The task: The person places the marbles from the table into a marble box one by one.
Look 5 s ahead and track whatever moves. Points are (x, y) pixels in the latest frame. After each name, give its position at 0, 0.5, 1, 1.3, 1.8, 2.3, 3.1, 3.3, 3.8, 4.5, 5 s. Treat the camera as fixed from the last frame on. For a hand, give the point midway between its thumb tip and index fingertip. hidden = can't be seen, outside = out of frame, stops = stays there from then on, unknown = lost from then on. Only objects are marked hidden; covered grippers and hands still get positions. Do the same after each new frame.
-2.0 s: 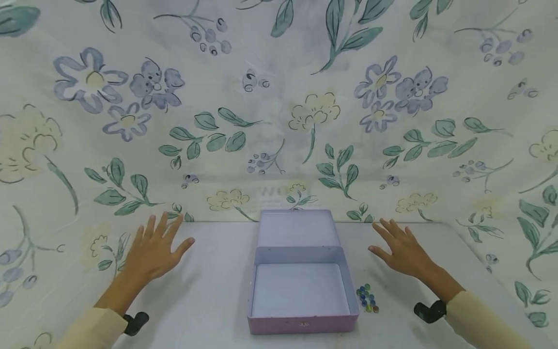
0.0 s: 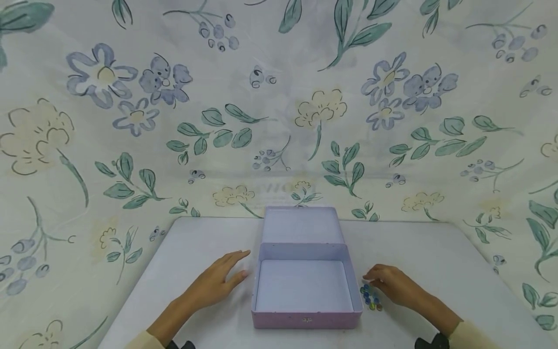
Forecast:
green glass marble: hidden hidden hidden (369, 284) (371, 272) (351, 254) (303, 261) (296, 264) (289, 269) (290, 277) (290, 278)
left hand: (236, 260) (245, 265) stops
right hand: (352, 281) (352, 284) (354, 284) (354, 284) (356, 272) (337, 254) (287, 261) (281, 263) (274, 268) (274, 276) (273, 277)

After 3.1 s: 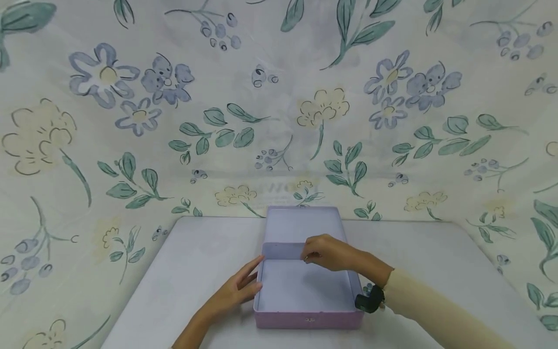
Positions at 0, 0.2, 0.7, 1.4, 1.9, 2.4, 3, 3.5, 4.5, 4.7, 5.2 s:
green glass marble: (306, 261) (298, 264) (291, 269) (293, 276) (292, 277) (296, 275) stops
right hand: (290, 260) (283, 262) (276, 267) (277, 275) (276, 276) (276, 269) (286, 255) (318, 249) (351, 277) (350, 284) (351, 287)

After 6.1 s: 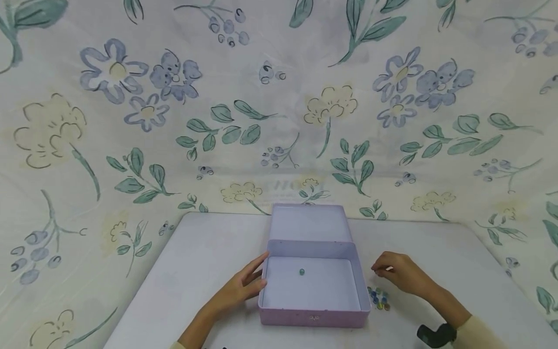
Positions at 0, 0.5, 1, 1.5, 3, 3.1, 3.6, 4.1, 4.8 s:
dark blue glass marble: (375, 271) (362, 255) (335, 251) (309, 250) (301, 269) stops
right hand: (359, 271) (345, 256) (320, 252) (294, 251) (284, 267) (284, 267) (285, 262) (305, 247) (362, 271)

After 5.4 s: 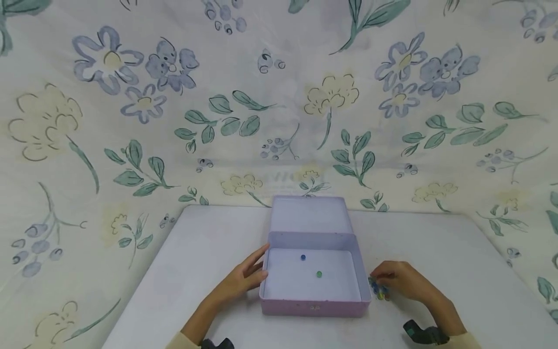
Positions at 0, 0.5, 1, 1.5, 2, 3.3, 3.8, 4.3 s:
teal glass marble: (378, 281) (378, 281) (377, 272) (369, 247) (336, 237) (298, 266) stops
right hand: (357, 277) (358, 279) (362, 269) (352, 245) (320, 236) (282, 266) (282, 270) (283, 250)

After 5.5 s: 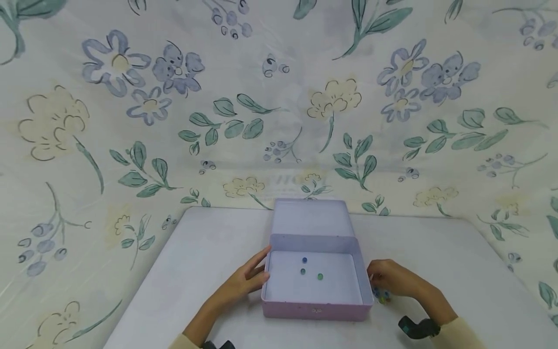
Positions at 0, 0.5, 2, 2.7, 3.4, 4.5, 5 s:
teal glass marble: (372, 281) (372, 281) (312, 249) (315, 264) (315, 267) stops
right hand: (352, 280) (350, 279) (297, 251) (299, 264) (297, 263) (357, 256) (356, 284)

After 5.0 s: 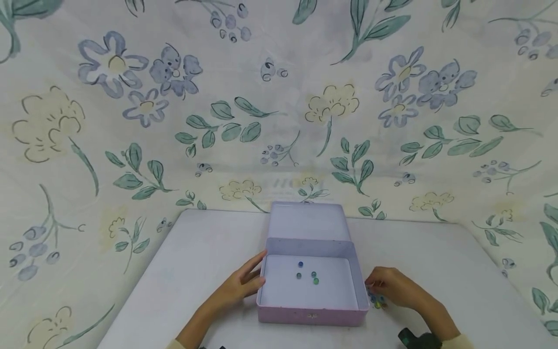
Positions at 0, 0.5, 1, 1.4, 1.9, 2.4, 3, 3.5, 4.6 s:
blue glass marble: (371, 293) (371, 292) (370, 290) (368, 276) (369, 260) (348, 248) (314, 243) (304, 251) (309, 268)
right hand: (352, 288) (350, 294) (350, 287) (352, 276) (351, 259) (332, 248) (299, 244) (289, 251) (292, 266)

